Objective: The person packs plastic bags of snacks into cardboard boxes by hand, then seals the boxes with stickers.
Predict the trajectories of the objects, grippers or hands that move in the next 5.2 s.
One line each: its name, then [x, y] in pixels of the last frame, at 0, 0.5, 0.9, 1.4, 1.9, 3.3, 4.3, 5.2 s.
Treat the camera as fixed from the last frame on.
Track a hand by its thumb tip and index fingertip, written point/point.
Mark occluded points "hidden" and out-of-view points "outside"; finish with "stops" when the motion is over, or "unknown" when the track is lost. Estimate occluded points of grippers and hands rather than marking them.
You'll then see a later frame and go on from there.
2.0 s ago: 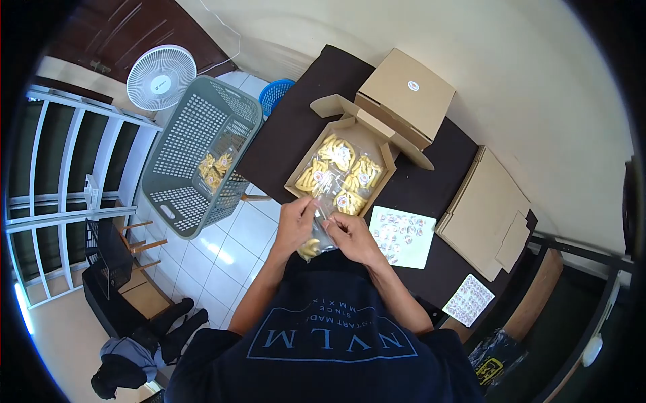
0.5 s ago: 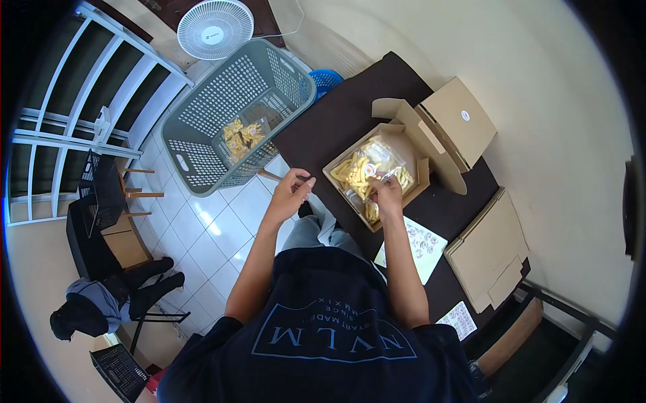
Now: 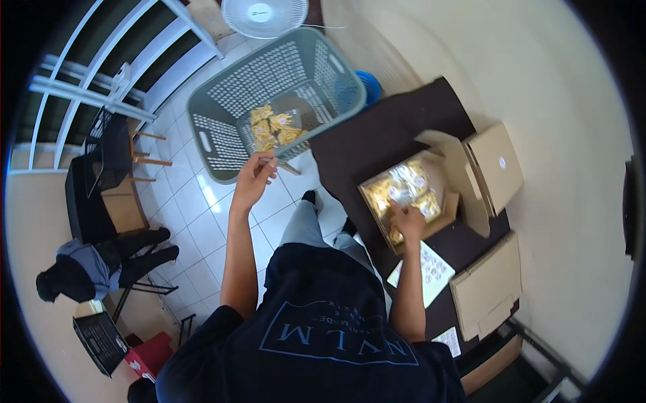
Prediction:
clear bag of yellow snacks: [262, 130] [262, 130] [262, 130] [261, 130] [280, 117] [376, 267] [415, 221] [404, 223]
left hand: [274, 162]/[274, 159] [255, 130]/[254, 129] [263, 141]/[262, 137] [265, 141]/[266, 136] [264, 121]/[269, 119] [391, 240]/[385, 245] [338, 201]/[337, 197] [266, 141]/[262, 141]
right hand: [393, 203]/[402, 216] [388, 204]/[392, 210] [366, 214]/[366, 220] [371, 220]/[373, 226] [420, 215]/[422, 213] [398, 264]/[394, 270] [415, 232]/[439, 220] [411, 230]/[416, 230]

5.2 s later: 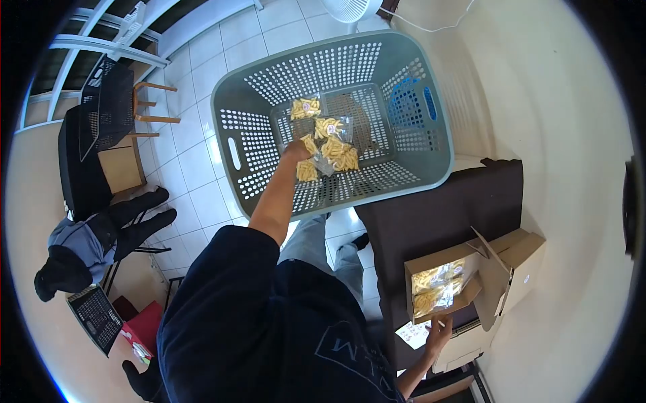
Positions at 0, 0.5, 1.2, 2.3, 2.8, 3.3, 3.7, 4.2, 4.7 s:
clear bag of yellow snacks: [334, 152] [334, 152] [379, 249] [456, 354] [448, 350] [411, 357] [403, 344] [431, 327] [451, 285]
left hand: [309, 153]/[302, 149] [320, 166]/[311, 157] [412, 230]/[416, 225] [465, 357]/[464, 355] [460, 354]/[461, 348] [434, 347]/[432, 345] [430, 334]/[422, 336] [434, 329]/[439, 326] [407, 294]/[407, 282]
right hand: [435, 317]/[438, 317] [409, 333]/[411, 333] [431, 286]/[448, 277] [447, 365]/[459, 353] [448, 359]/[445, 351] [436, 357]/[430, 357] [422, 349]/[415, 352] [431, 344]/[440, 335] [461, 299]/[469, 291]

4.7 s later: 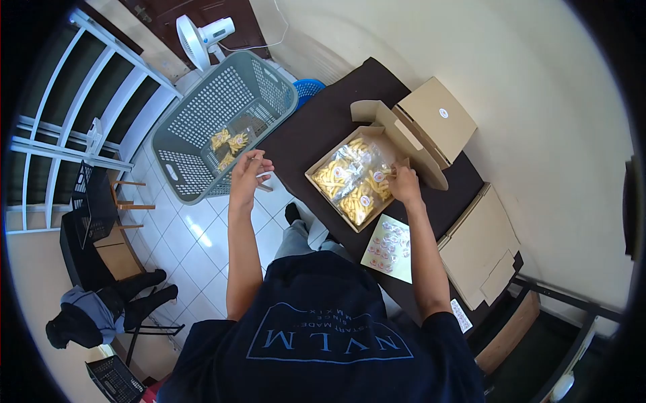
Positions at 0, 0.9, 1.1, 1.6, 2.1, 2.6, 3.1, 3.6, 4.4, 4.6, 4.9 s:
clear bag of yellow snacks: hidden [230, 175] [230, 175] [245, 180] [227, 130] [258, 128] [331, 222] [328, 212] [336, 202] [336, 199] [351, 179]
left hand: [258, 154]/[262, 153] [204, 147]/[207, 149] [223, 156]/[223, 157] [242, 182]/[224, 189] [221, 126]/[222, 125] [242, 101]/[252, 110] [349, 194]/[344, 205] [330, 175]/[325, 185] [327, 176]/[331, 182] [317, 174]/[323, 179] [323, 183]/[328, 185]
right hand: [390, 178]/[394, 166] [370, 178]/[374, 174] [378, 181]/[382, 180] [360, 228]/[364, 235] [241, 119]/[250, 106] [277, 118]/[276, 123] [353, 210]/[350, 211] [353, 215]/[355, 225] [341, 206]/[342, 203] [351, 204]/[353, 196] [366, 183]/[374, 176]

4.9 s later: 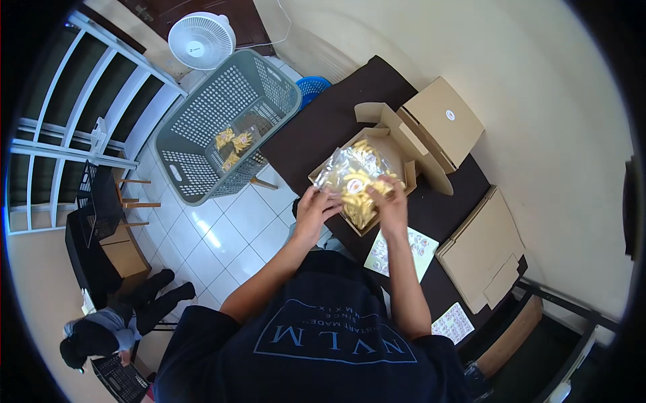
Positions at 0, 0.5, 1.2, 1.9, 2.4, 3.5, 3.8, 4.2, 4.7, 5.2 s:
clear bag of yellow snacks: [354, 183] [359, 157] [365, 155] stops
clear bag of yellow snacks: [260, 157] [260, 157] [260, 157] [261, 156] [271, 165] [330, 193] [353, 231] [342, 238] [316, 205] [375, 196]
left hand: [326, 188]/[331, 189] [280, 200]/[283, 199] [210, 151]/[210, 152] [260, 161]/[255, 170] [264, 176]/[257, 174] [336, 155]/[336, 157] [368, 200]/[364, 203] [349, 207]/[347, 214] [299, 172]/[304, 182] [300, 184]/[304, 185]
right hand: [370, 188]/[377, 181] [367, 146]/[380, 134] [355, 155]/[365, 148] [345, 217]/[349, 222] [334, 227]/[337, 230] [351, 181]/[350, 175] [370, 217]/[366, 219] [356, 225]/[356, 231] [345, 239]/[356, 218] [378, 211]/[387, 200]

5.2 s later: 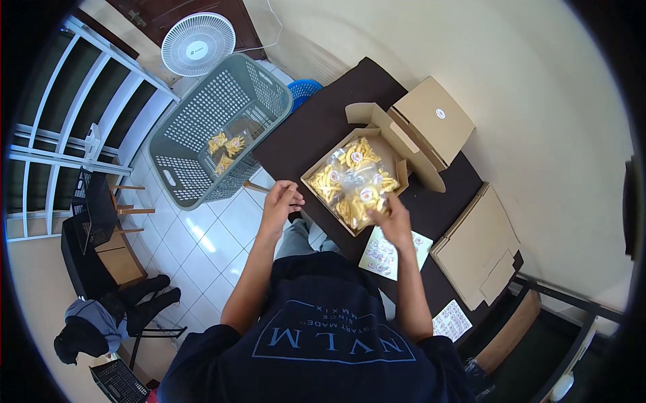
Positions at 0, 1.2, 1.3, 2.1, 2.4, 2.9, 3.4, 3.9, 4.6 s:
clear bag of yellow snacks: [367, 195] [377, 177] [375, 175] [379, 180] [379, 182] stops
clear bag of yellow snacks: [223, 164] [223, 164] [223, 164] [223, 164] [223, 164] [223, 164] [223, 164] [226, 170] [224, 114]
left hand: [293, 185]/[296, 187] [269, 184]/[270, 186] [277, 186]/[277, 187] [368, 168]/[363, 154] [349, 165]/[348, 148] [217, 164]/[211, 157] [218, 163]/[216, 161] [225, 166]/[219, 160] [211, 115]/[211, 112]
right hand: [371, 210]/[379, 199] [376, 160]/[385, 153] [379, 158]/[386, 152] [383, 201]/[377, 208] [381, 203]/[382, 222] [342, 191]/[347, 197] [270, 186]/[275, 190] [274, 209]/[278, 213] [234, 123]/[241, 123]

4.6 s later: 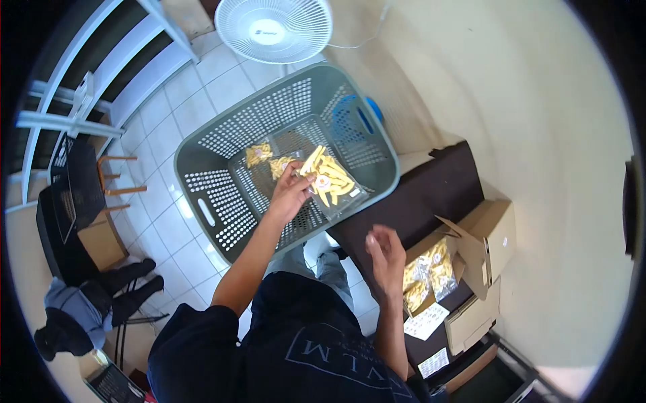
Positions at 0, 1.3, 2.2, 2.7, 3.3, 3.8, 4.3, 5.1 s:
clear bag of yellow snacks: [329, 181] [427, 312] [430, 300] [439, 280] [437, 264] [434, 258] stops
left hand: [312, 178]/[307, 166] [441, 295]/[440, 300] [438, 284]/[434, 291] [418, 295]/[416, 296] [406, 302]/[403, 298] [393, 299]/[391, 295] [280, 181]/[277, 178] [288, 178]/[281, 162]
right hand: [372, 237]/[375, 232] [448, 334]/[442, 341] [431, 325]/[429, 325] [453, 292]/[458, 283] [448, 277]/[463, 265] [433, 280]/[445, 268] [411, 285]/[410, 297] [355, 316]/[354, 323]

